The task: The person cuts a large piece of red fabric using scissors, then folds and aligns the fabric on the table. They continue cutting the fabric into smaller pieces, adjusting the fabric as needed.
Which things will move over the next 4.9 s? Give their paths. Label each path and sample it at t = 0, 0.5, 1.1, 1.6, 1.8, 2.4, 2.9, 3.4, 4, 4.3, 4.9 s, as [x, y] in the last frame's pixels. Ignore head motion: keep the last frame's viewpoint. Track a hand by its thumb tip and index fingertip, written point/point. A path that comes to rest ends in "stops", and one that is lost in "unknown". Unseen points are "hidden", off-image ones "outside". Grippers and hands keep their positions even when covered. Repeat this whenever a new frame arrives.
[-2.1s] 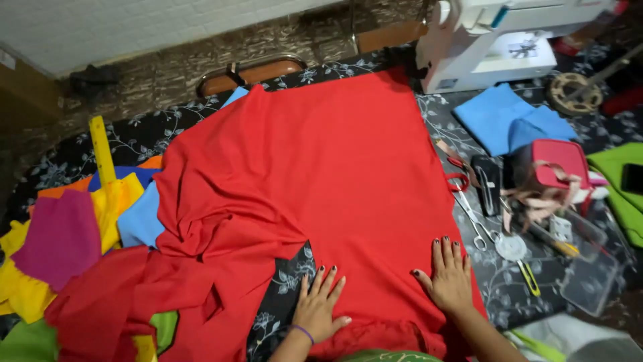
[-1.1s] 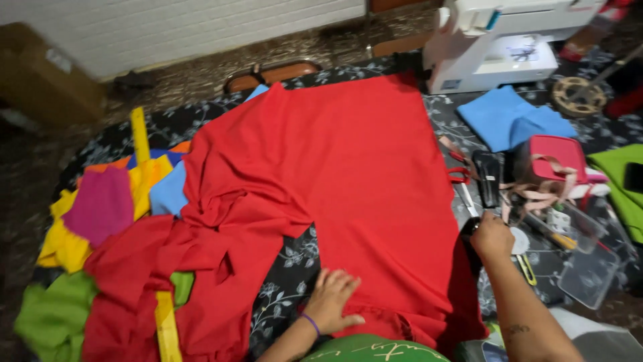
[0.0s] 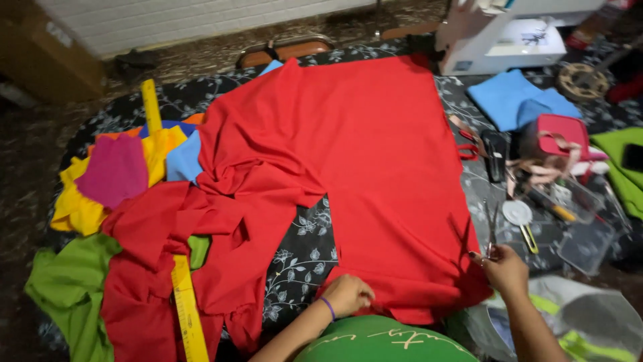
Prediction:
silver scissors: [491, 233] [487, 223] [481, 209] [478, 210] [480, 206] [356, 240] [326, 214] [320, 189] stops
large crumpled red fabric: [296, 166] [296, 167] [294, 176] [300, 178] [303, 178] [297, 175] [286, 173] [283, 163] stops
left hand: [369, 302]/[373, 298] [351, 280]/[346, 264] [347, 251]/[337, 246] [342, 254]/[340, 257] [342, 249]/[340, 244] [315, 222]/[316, 205] [304, 216]/[307, 207] [307, 211]/[311, 207] [306, 211]/[311, 204] [306, 208]/[311, 204] [306, 213]/[310, 209]
right hand: [473, 256]/[488, 253] [470, 242]/[486, 243] [470, 233]/[477, 228] [468, 230]/[477, 225] [462, 225]/[475, 225] [354, 262]/[356, 262] [323, 232]/[326, 238] [314, 206]/[318, 214] [317, 202]/[322, 213] [316, 202]/[320, 213] [313, 208]/[323, 217]

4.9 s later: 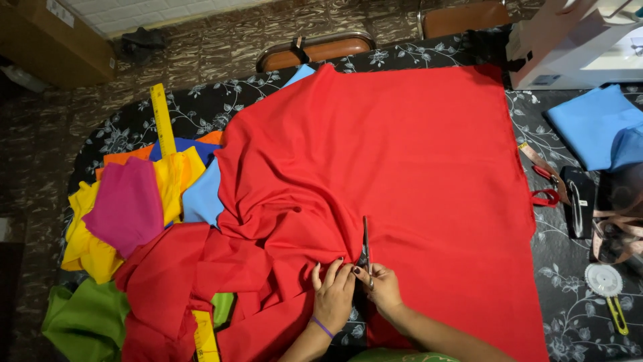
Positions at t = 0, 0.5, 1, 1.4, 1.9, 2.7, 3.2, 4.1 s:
silver scissors: [367, 254] [366, 244] [368, 237] [367, 236] [367, 219] [367, 206] [365, 196] [365, 180]
left hand: [349, 281]/[354, 274] [374, 306]/[362, 283] [388, 305]/[361, 271] stops
right hand: [355, 268]/[367, 278] [358, 258]/[364, 268] [358, 251]/[365, 262] [355, 251]/[368, 261] [359, 230]/[369, 243] [357, 218]/[370, 231] [356, 207]/[369, 221] [356, 190]/[363, 205]

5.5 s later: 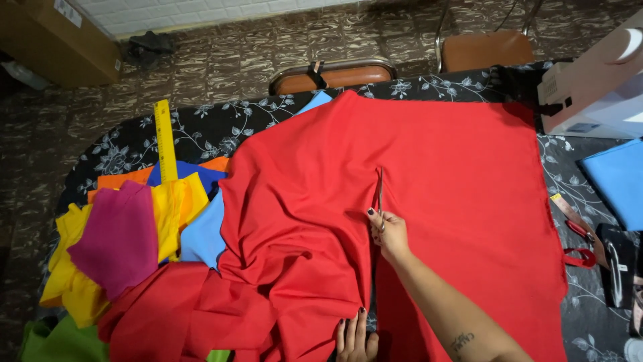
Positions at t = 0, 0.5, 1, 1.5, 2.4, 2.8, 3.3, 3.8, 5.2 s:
silver scissors: [381, 200] [382, 189] [383, 179] [382, 168] [382, 162] [382, 160] [383, 148] [382, 139] [380, 113]
large crumpled red fabric: [327, 244] [324, 245] [324, 245] [322, 246] [311, 246] [310, 244] [309, 244] [307, 244] [302, 237]
left hand: [370, 333]/[372, 339] [373, 334]/[372, 338] [384, 333]/[375, 337] [376, 334]/[376, 335] [407, 262]/[373, 216] [407, 261]/[374, 215] [407, 263]/[373, 216] [407, 264]/[372, 215] [403, 259]/[372, 212]
right hand: [369, 210]/[382, 224] [372, 197]/[381, 213] [373, 188]/[385, 204] [372, 175]/[386, 190] [370, 168]/[383, 185] [369, 167]/[385, 182] [371, 154]/[388, 171] [371, 144]/[388, 160] [369, 115]/[382, 133]

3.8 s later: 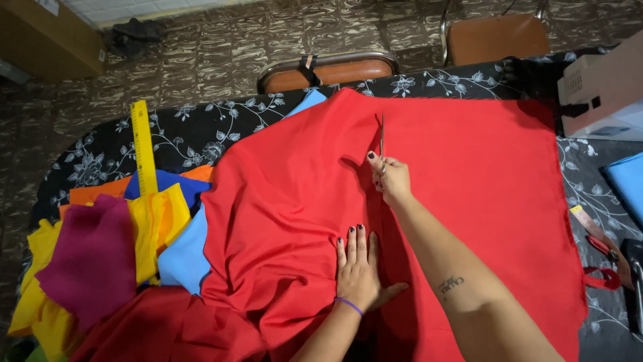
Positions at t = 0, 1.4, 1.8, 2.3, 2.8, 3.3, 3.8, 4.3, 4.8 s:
silver scissors: [382, 147] [379, 118] [377, 119] [471, 310] outside outside outside outside outside
large crumpled red fabric: [301, 257] [295, 246] [288, 249] [272, 257] [263, 332] stops
rectangular red fabric piece: hidden hidden [475, 226] [475, 226] [467, 285] [470, 298] [477, 302] outside outside
left hand: [409, 287]/[371, 232] [405, 282]/[370, 229] [406, 285]/[370, 229] [407, 282]/[378, 236] outside/[381, 355] outside outside/[393, 358] outside unknown
right hand: [369, 153]/[388, 170] [367, 120]/[382, 140] [363, 130]/[376, 146] [469, 341]/[472, 321] outside outside outside outside outside

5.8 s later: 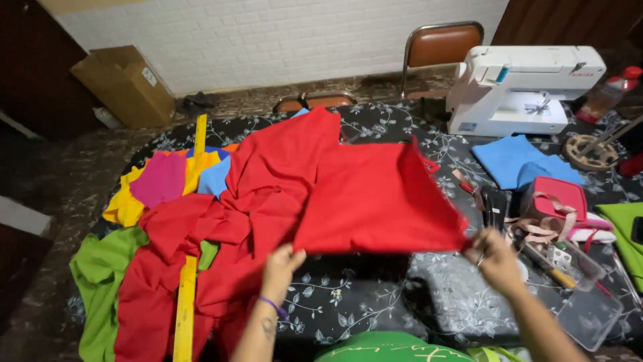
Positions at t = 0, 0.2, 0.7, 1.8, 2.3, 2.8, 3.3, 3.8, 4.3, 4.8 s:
silver scissors: [482, 244] [449, 277] [457, 283] [459, 294] [452, 292] [461, 290] [490, 286] [492, 299] stops
rectangular red fabric piece: [374, 201] [373, 230] [372, 234] [376, 236] [372, 237] [375, 237] [376, 237] [375, 237] [377, 236] [398, 220]
left hand: [304, 251]/[307, 250] [314, 296]/[314, 294] [307, 299]/[305, 301] [308, 316]/[303, 314] [309, 321]/[304, 316] [323, 312]/[318, 296] [352, 336]/[354, 315] [309, 305]/[297, 309] [319, 306]/[315, 305] [288, 220]/[282, 241]
right hand: [464, 251]/[473, 248] [441, 301]/[443, 285] [444, 308]/[456, 307] [451, 318]/[458, 315] [444, 325]/[459, 319] [454, 314]/[469, 309] [487, 317]/[506, 297] [445, 305]/[461, 314] [439, 306]/[446, 303] [517, 221]/[519, 216]

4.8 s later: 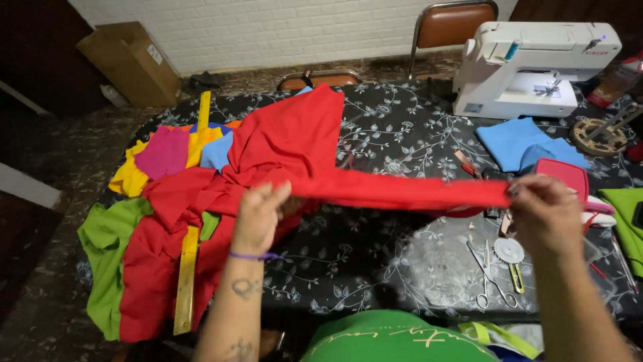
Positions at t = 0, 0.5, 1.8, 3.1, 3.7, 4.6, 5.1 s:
rectangular red fabric piece: [397, 191] [412, 168] [371, 168] [371, 176] stops
left hand: [287, 185]/[281, 204] [236, 108]/[256, 114] [327, 195]/[321, 191] [313, 240]/[303, 228] [349, 243]/[347, 240] [348, 240]/[349, 234] [392, 272]/[408, 245]
right hand: [516, 191]/[518, 185] [605, 92]/[604, 75] [426, 196]/[435, 198] [445, 247]/[446, 244] [498, 243]/[500, 244] [425, 245]/[425, 241] [423, 247]/[425, 245]

